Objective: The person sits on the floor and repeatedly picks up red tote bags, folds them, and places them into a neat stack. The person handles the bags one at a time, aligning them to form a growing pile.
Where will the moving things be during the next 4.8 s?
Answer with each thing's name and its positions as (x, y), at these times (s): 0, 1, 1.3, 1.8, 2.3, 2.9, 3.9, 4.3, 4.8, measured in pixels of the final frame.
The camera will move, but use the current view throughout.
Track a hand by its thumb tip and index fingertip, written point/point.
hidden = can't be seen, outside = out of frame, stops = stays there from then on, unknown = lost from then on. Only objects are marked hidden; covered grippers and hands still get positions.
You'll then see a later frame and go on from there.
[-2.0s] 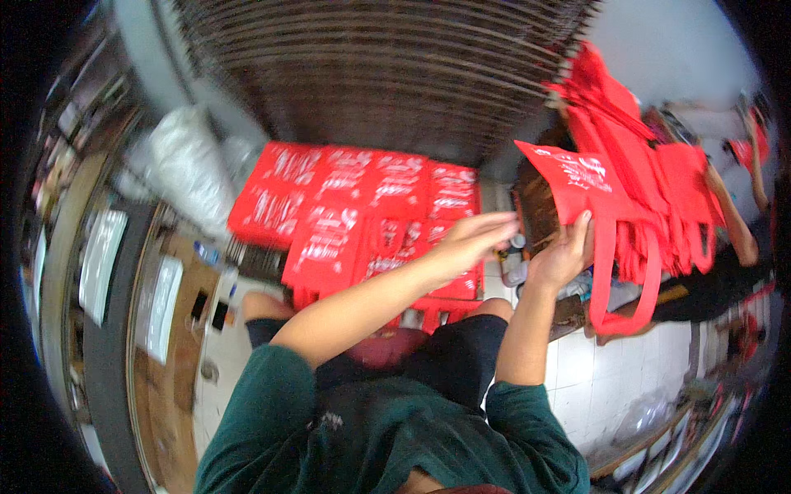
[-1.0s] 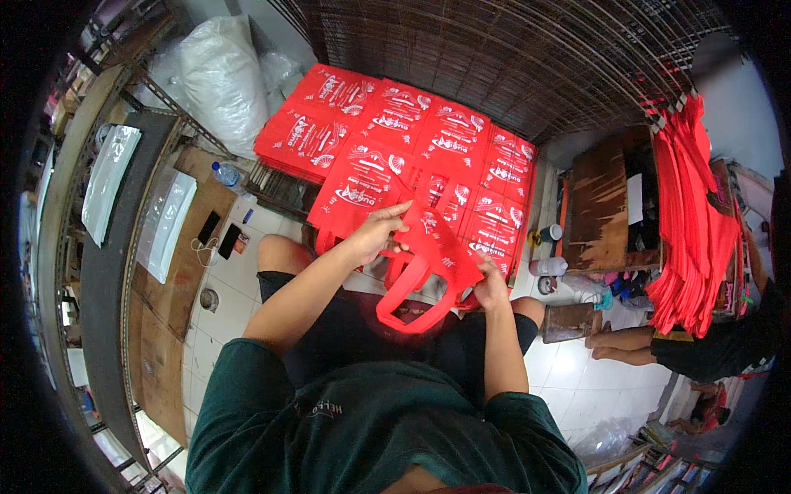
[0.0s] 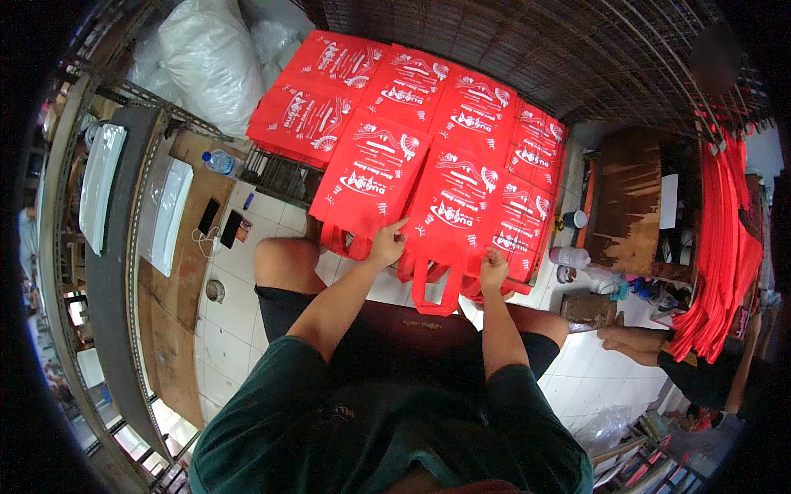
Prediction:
red printed tote bag: hidden hidden hidden hidden hidden hidden (731, 245) (700, 292) (532, 290)
left hand: (403, 238)/(406, 218) (387, 245)/(386, 235) (387, 244)/(384, 236) (387, 243)/(384, 237) (387, 236)/(376, 228) (427, 322)/(418, 322) (443, 314)/(432, 317) (668, 314)/(659, 293) (509, 301)/(518, 266)
right hand: (486, 257)/(488, 248) (475, 259)/(475, 249) (474, 258)/(474, 249) (473, 258)/(475, 249) (490, 258)/(495, 255) (633, 290)/(640, 282) (734, 304)/(734, 299) (681, 345)/(679, 319) (549, 327)/(531, 308)

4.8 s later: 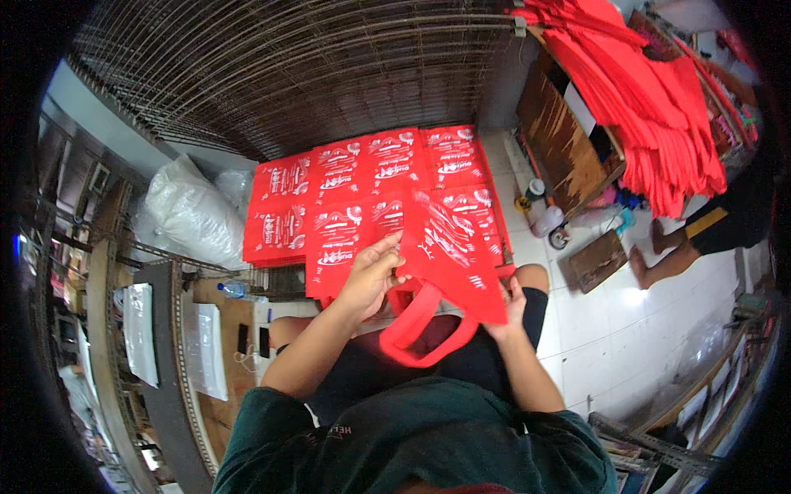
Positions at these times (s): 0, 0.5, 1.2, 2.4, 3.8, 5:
red printed tote bag: (450, 249) (461, 244) (458, 155) (454, 158) stops
left hand: (403, 258)/(406, 234) (411, 257)/(413, 228) (434, 192)/(428, 176) (428, 199)/(426, 188) (435, 246)/(428, 231) (404, 339)/(399, 325)
right hand: (514, 277)/(484, 271) (529, 278)/(527, 249) (503, 187)/(500, 174) (494, 185)/(492, 173) (514, 189)/(520, 183) (715, 136)/(693, 132)

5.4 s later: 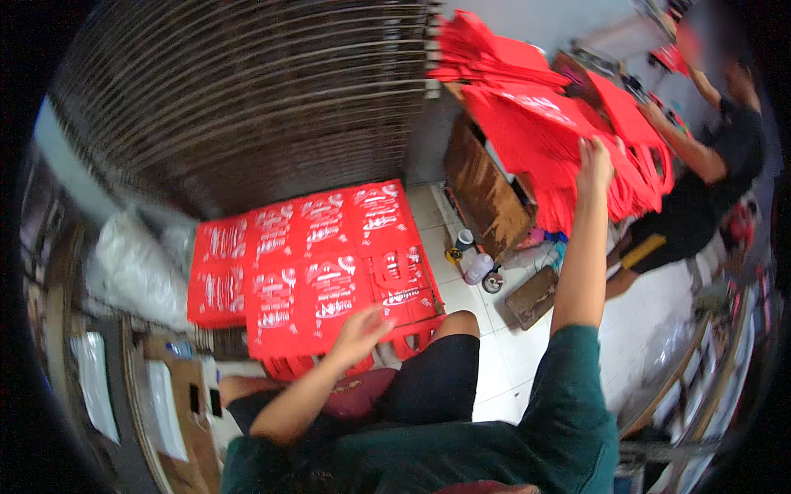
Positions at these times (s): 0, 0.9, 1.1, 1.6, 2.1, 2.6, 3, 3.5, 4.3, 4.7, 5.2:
red printed tote bag: (544, 126) (406, 259) (340, 276) (389, 298) (411, 283) (410, 291) (409, 292) (410, 292) (401, 285) stops
wire drying rack shelf: hidden hidden hidden hidden hidden hidden hidden hidden (276, 153) (276, 152) (289, 180)
left hand: (390, 324)/(384, 308) (332, 242)/(336, 228) (298, 298)/(302, 267) (349, 324)/(344, 298) (388, 327)/(379, 306) (384, 335)/(377, 320) (381, 335)/(375, 320) (381, 334)/(374, 319) (246, 121)/(252, 120) (247, 124)/(255, 125) (242, 145)/(260, 151)
right hand: (595, 141)/(614, 138) (417, 298)/(403, 290) (398, 321)/(371, 324) (441, 303)/(432, 292) (455, 303)/(452, 297) (454, 310)/(453, 304) (454, 309)/(453, 302) (454, 307)/(455, 300) (480, 340)/(487, 335) (478, 336)/(484, 332) (477, 332)/(483, 328)

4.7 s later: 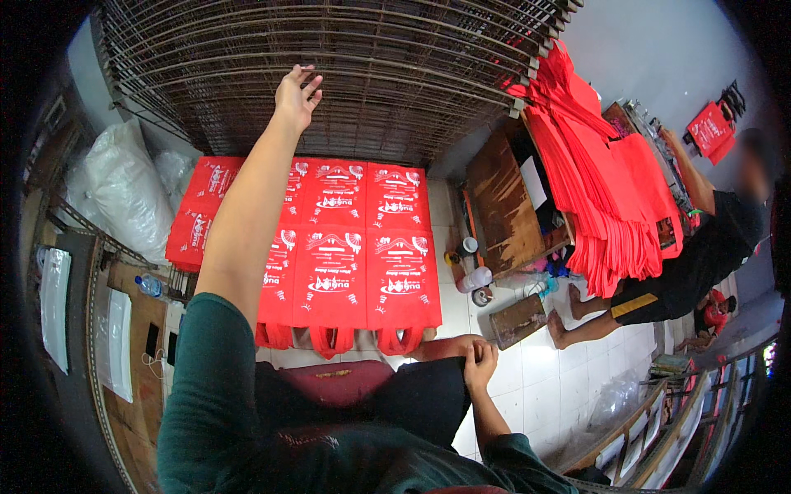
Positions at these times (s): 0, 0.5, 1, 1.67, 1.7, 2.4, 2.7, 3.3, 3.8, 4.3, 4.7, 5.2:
wire drying rack shelf: (315, 105) (315, 138) (311, 241) (305, 239) (302, 239) (307, 233) (301, 240) stops
red printed tote bag: hidden hidden hidden hidden hidden (637, 191) (685, 206) (444, 344) (284, 313) (242, 303) (205, 231) (181, 168)
left hand: (298, 65)/(306, 68) (287, 85)/(303, 98) (293, 291)/(300, 295) (289, 309)/(287, 311) (284, 310)/(282, 310) (294, 305)/(290, 302) (328, 266)/(325, 255) (314, 201)/(352, 163) (268, 208)/(270, 206) (204, 277)/(203, 268) (172, 212)/(172, 199) (192, 262)/(201, 271)
right hand: (471, 347)/(478, 344) (471, 344)/(477, 341) (470, 343)/(476, 340) (545, 298)/(554, 288) (573, 278)/(580, 269) (667, 231)/(659, 223) (707, 180)/(691, 177) (562, 194)/(552, 194) (527, 222)/(502, 212) (373, 316)/(349, 318) (310, 250)/(310, 239) (231, 192)/(236, 181)

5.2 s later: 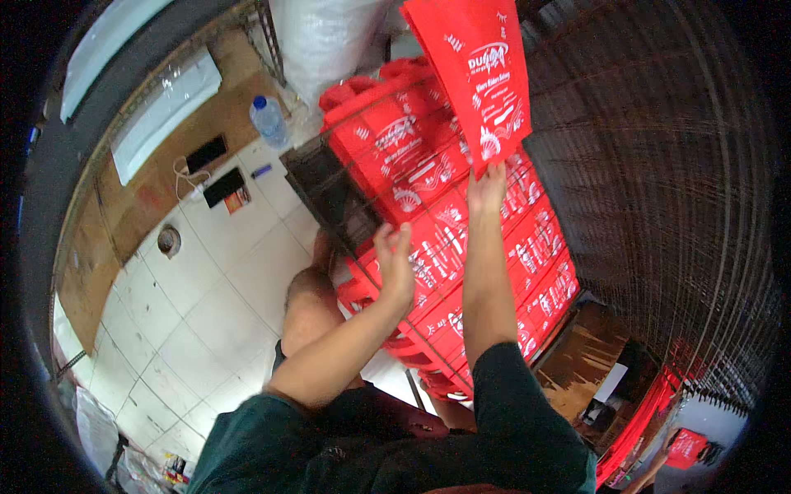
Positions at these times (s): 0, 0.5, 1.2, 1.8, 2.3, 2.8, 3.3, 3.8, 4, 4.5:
red printed tote bag: (480, 72) (459, 107) (465, 105) (471, 109) stops
red printed tote bag: hidden hidden hidden hidden hidden (639, 428) (637, 455) outside outside outside
left hand: (405, 224)/(389, 224) (468, 220)/(461, 210) (478, 229)/(470, 221) (476, 217)/(466, 212) (431, 213)/(426, 201) (425, 321)/(419, 304) (400, 368)/(394, 352) (555, 472)/(579, 438) outside/(643, 454) outside/(657, 491)
right hand: (491, 163)/(500, 152) (483, 160)/(494, 158) (491, 162)/(500, 160) (497, 185)/(508, 180) (618, 438)/(620, 440) (611, 467)/(605, 463) (639, 490)/(640, 486) unknown

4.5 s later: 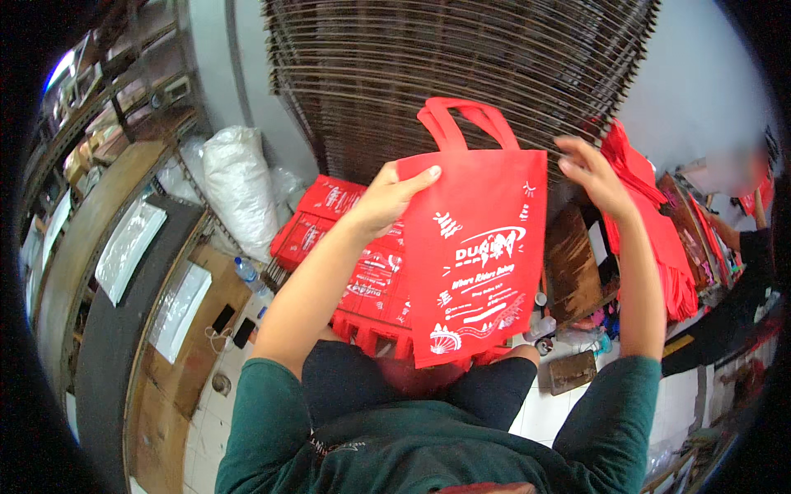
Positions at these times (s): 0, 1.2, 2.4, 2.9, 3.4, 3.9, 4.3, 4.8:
red printed tote bag: (476, 253) (342, 263) (320, 244) stops
left hand: (437, 168)/(449, 170) (290, 241)/(299, 239) (279, 252)/(275, 244) (279, 254)/(273, 246) (283, 284)/(268, 276) (290, 297)/(281, 287) (420, 386)/(421, 373) (408, 373)/(404, 364)
right hand: (563, 163)/(558, 144) (406, 288)/(402, 281) (353, 276)/(360, 266) (353, 276)/(360, 266) (382, 293)/(389, 281) (454, 334)/(460, 319) (557, 300)/(570, 285) (697, 282)/(678, 279)

